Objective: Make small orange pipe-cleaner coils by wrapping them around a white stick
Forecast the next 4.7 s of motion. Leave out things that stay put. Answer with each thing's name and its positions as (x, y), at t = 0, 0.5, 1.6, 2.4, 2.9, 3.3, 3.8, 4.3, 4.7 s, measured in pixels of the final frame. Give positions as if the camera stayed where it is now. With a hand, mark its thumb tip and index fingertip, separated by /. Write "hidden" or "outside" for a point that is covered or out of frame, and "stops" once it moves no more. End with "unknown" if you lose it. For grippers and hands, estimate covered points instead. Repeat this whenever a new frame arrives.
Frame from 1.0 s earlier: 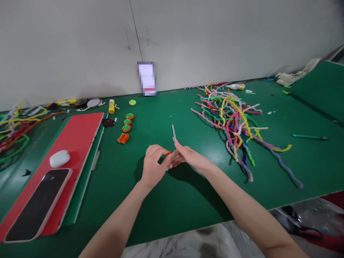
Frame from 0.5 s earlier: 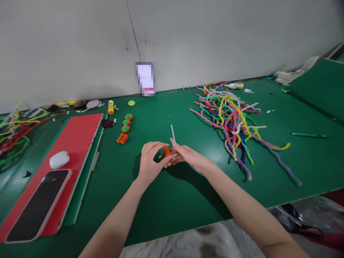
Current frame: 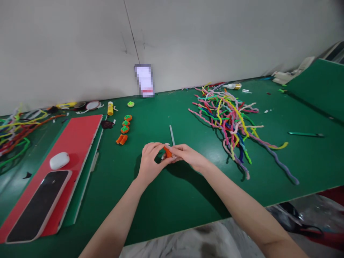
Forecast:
small orange pipe-cleaner coil: (168, 152) (168, 153) (167, 154) (166, 154) (163, 152) (158, 145) (139, 145) (134, 144) (127, 144)
left hand: (171, 157)/(167, 148) (171, 157)/(168, 148) (171, 157)/(170, 150) (170, 156)/(168, 156) (166, 153)/(164, 157) (161, 148)/(158, 143) (143, 144)/(138, 133) (135, 146)/(138, 138) (149, 148)/(155, 143)
right hand: (168, 147)/(166, 157) (166, 149)/(165, 156) (166, 149)/(163, 159) (169, 144)/(165, 160) (170, 141)/(163, 161) (170, 143)/(162, 156) (169, 146)/(163, 156) (172, 142)/(167, 150) (199, 123)/(195, 123)

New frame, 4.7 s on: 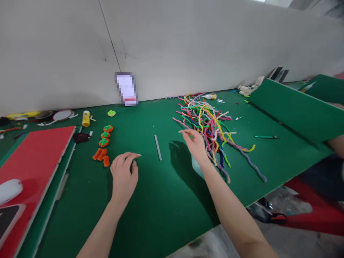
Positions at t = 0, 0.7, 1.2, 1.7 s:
left hand: (133, 162)/(139, 156) (143, 164)/(146, 162) stops
right hand: (183, 133)/(180, 133) (200, 132)/(201, 132) (219, 125)/(221, 120) (202, 136)/(201, 132)

